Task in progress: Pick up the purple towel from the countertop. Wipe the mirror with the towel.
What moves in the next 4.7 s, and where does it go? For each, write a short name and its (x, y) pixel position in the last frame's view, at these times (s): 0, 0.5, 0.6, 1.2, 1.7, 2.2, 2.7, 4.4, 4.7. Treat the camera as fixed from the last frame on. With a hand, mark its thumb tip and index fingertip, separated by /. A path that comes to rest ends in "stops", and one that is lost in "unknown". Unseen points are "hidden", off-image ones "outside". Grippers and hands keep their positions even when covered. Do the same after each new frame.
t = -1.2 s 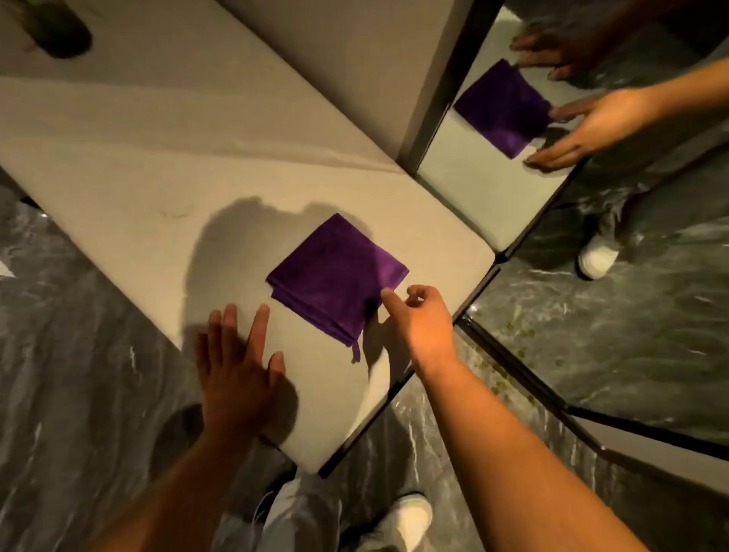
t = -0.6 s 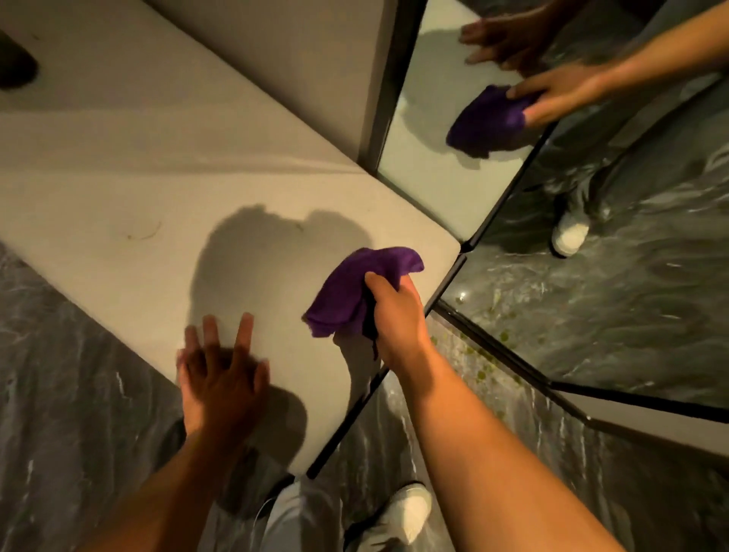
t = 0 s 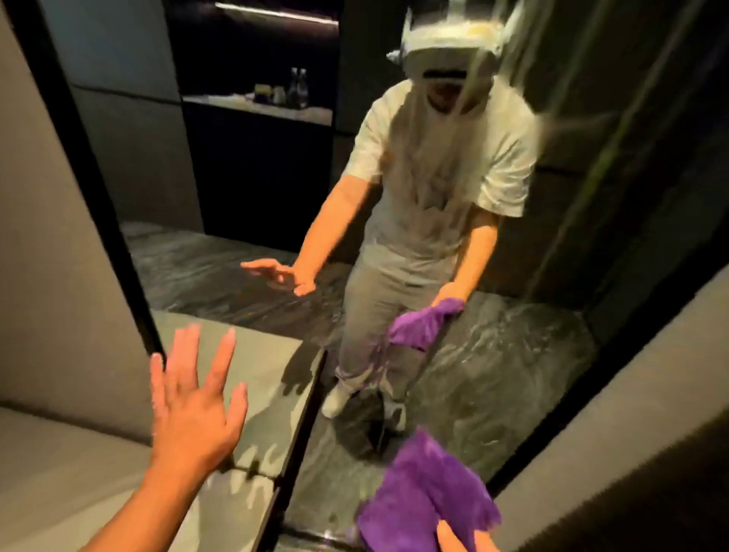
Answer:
purple towel: (426, 501) hidden hidden outside (445, 240) (471, 161) (399, 328) hidden outside
left hand: (242, 386)/(230, 334) outside outside outside (313, 30)/outside (299, 133)/(272, 55) (281, 254)/(254, 209) unknown

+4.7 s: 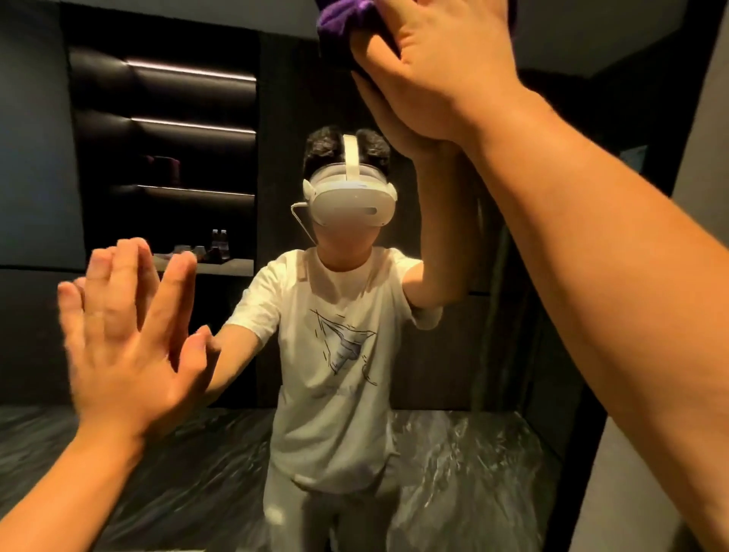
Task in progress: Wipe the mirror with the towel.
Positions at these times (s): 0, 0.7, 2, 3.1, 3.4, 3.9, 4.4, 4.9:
purple towel: (393, 16) outside (526, 228) outside outside (495, 296) (337, 179) (312, 520)
left hand: (200, 328)/(170, 265) (340, 190)/(316, 108) (341, 280)/(304, 208) outside outside (209, 413)/(170, 358) (186, 330)/(143, 265) (181, 341)/(147, 282)
right hand: (350, 32)/(355, 29) (479, 6)/(430, 18) (447, 232)/(484, 151) outside outside (433, 278)/(474, 213) (262, 211)/(269, 126) (306, 537)/(253, 508)

